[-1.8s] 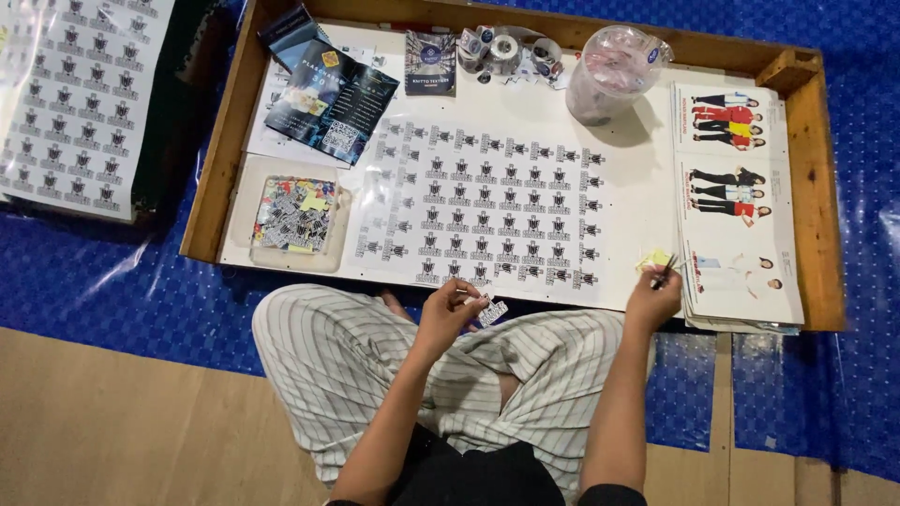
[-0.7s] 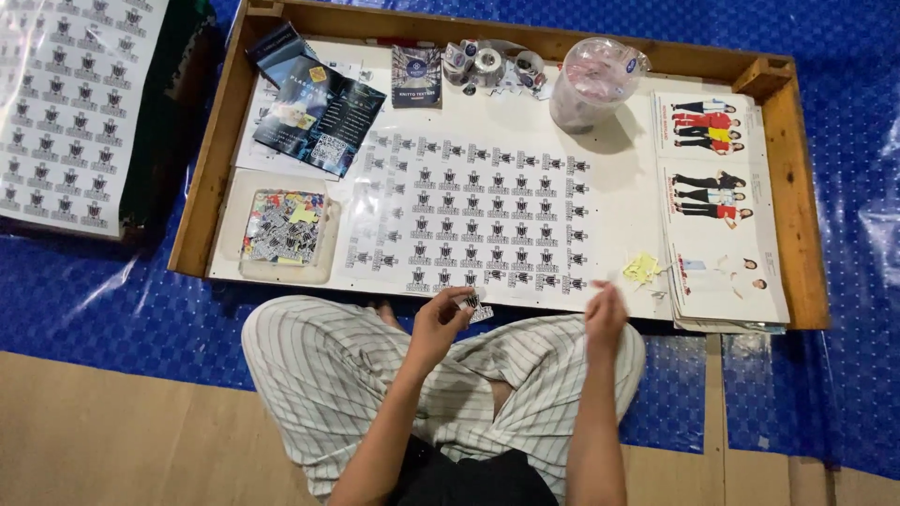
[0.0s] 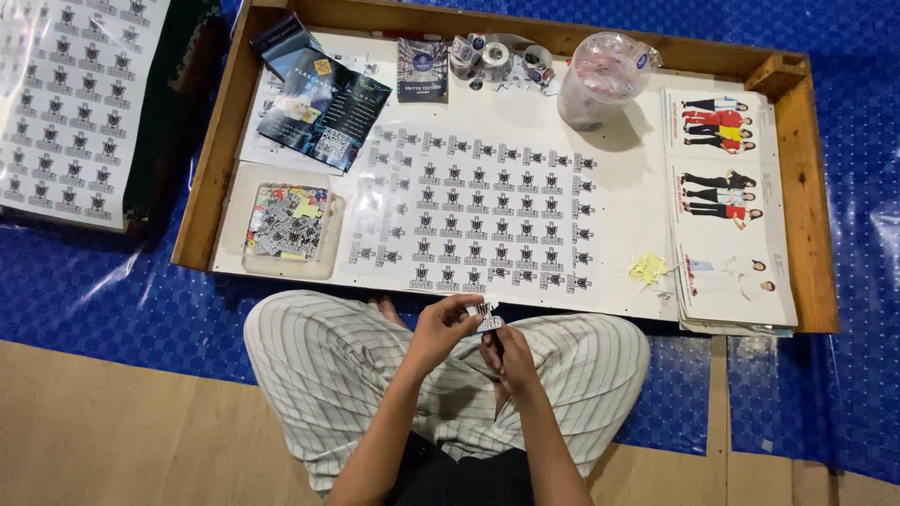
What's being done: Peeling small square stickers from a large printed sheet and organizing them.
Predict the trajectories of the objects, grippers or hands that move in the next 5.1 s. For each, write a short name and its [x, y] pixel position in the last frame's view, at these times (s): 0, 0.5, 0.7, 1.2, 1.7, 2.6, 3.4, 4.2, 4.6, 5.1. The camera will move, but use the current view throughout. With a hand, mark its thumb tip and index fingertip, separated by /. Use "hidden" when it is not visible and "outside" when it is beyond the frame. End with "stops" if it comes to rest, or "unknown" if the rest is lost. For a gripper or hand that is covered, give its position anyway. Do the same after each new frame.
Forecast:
small black snips: [496, 340] [495, 340] [495, 340] [495, 341] [493, 342] [494, 343] [497, 335] [518, 311] [627, 272] [671, 278]
left hand: [481, 321]/[480, 300] [485, 312]/[482, 304] [486, 313]/[481, 304] [486, 313]/[480, 306] [487, 313]/[482, 306] [488, 316]/[484, 309] [482, 313]/[480, 304] [489, 323]/[492, 310] [477, 318]/[476, 300] [472, 312]/[459, 305]
right hand: [504, 320]/[489, 342] [502, 322]/[490, 342] [502, 322]/[492, 343] [500, 322]/[493, 343] [499, 320]/[492, 343] [499, 322]/[495, 343] [509, 319]/[499, 341] [501, 313]/[502, 311] [616, 269]/[616, 272] [657, 272]/[661, 277]

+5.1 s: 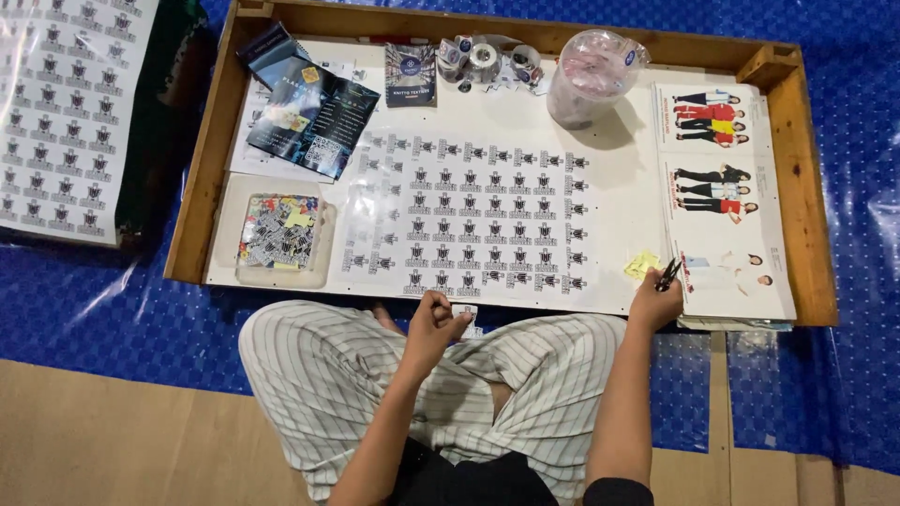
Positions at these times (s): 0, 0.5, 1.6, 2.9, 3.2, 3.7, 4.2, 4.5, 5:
small black snips: [668, 274] [505, 311] [486, 343] stops
left hand: [466, 316]/[453, 309] [473, 317]/[470, 298] [468, 306]/[464, 294] [483, 317]/[479, 305] stops
right hand: [654, 269]/[659, 274] [481, 313]/[483, 307] [494, 328]/[468, 347] [502, 324]/[485, 357] stops

